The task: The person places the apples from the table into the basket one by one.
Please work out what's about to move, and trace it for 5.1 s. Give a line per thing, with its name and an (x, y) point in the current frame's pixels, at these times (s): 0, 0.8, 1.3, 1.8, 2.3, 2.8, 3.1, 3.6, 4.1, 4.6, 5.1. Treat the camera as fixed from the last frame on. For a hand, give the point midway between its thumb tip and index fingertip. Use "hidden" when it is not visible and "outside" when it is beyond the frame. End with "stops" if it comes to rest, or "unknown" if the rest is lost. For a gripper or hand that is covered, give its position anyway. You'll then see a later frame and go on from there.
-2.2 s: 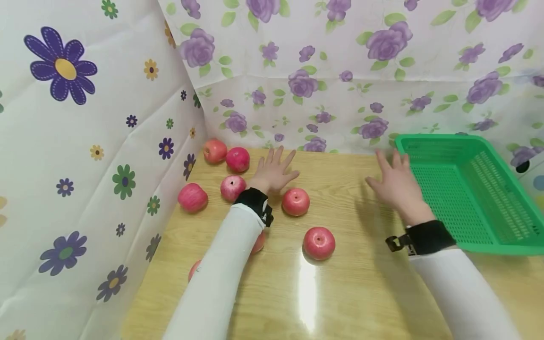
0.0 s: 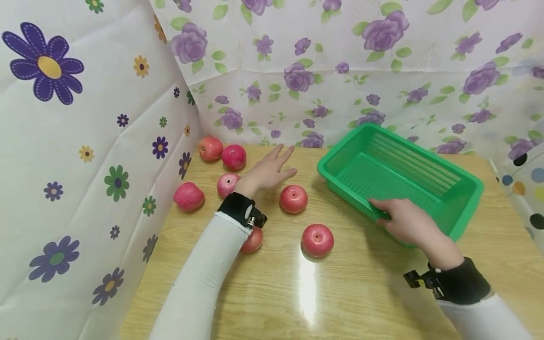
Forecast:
green plastic basket: (398, 184) (373, 176) (374, 177) (373, 177) (373, 177) (373, 177) (373, 177) (370, 178) (370, 178) (370, 177) hidden
left hand: (292, 158) (295, 157) (296, 159) (292, 161) (291, 169) (301, 194) (311, 214) (324, 238) (328, 239) stops
right hand: (366, 209) (371, 209) (369, 210) (429, 176) (438, 186) (434, 191) stops

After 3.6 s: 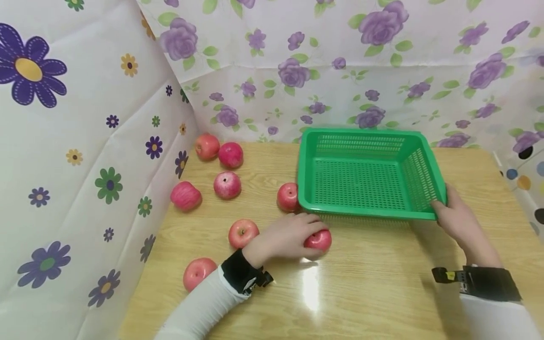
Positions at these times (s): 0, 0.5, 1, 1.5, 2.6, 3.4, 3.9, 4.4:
red apple: (316, 239) (318, 240) (318, 240) (320, 243) (355, 217) (385, 183) (399, 188) (404, 188)
left hand: (321, 238) (324, 239) (322, 240) (324, 243) (360, 219) (388, 185) (396, 193) (399, 193)

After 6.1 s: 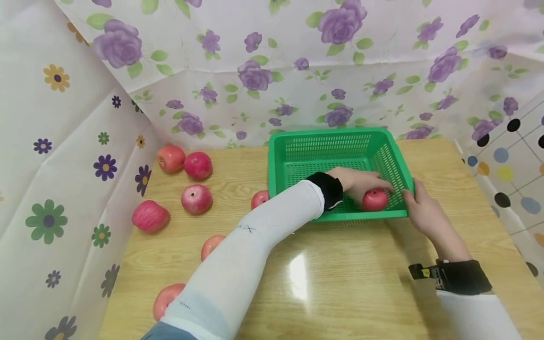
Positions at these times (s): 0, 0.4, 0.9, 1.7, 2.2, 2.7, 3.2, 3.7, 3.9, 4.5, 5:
left hand: (375, 200) (372, 201) (370, 194) (355, 157) (282, 147) (257, 186) (263, 205) (270, 212) (271, 211) (268, 210) (266, 207)

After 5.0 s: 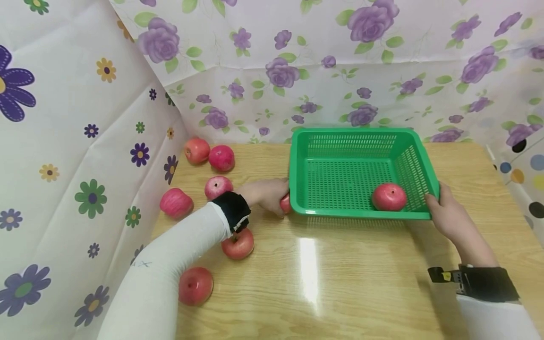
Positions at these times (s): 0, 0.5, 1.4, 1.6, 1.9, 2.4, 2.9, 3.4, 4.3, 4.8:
red apple: (286, 202) (282, 198) (274, 189) (271, 186) (267, 180) (266, 169) (272, 163) (284, 161) (313, 163) (336, 161)
left hand: (286, 202) (282, 197) (275, 189) (273, 186) (271, 180) (270, 171) (274, 164) (288, 162) (317, 166) (337, 166)

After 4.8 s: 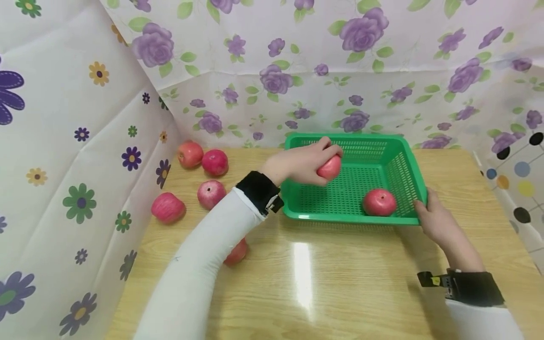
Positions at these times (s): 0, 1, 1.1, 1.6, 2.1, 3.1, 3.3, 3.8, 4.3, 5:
red apple: (328, 166) (359, 169) (361, 170) (360, 174) (368, 172) (375, 170) (376, 170) (374, 170) stops
left hand: (329, 171) (358, 172) (360, 174) (360, 176) (370, 174) (375, 167) (377, 168) (372, 168) (366, 160) (323, 140)

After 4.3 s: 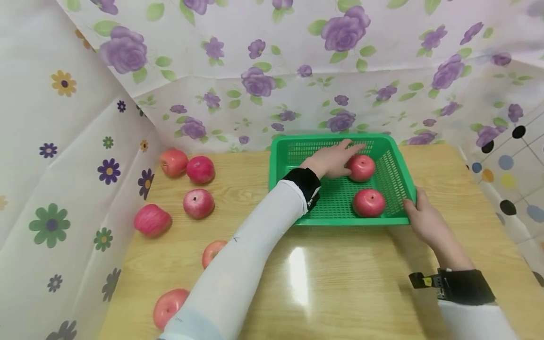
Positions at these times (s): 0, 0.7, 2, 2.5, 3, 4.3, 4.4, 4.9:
left hand: (354, 160) (309, 142) (225, 194) (224, 227) (224, 251) (223, 263) stops

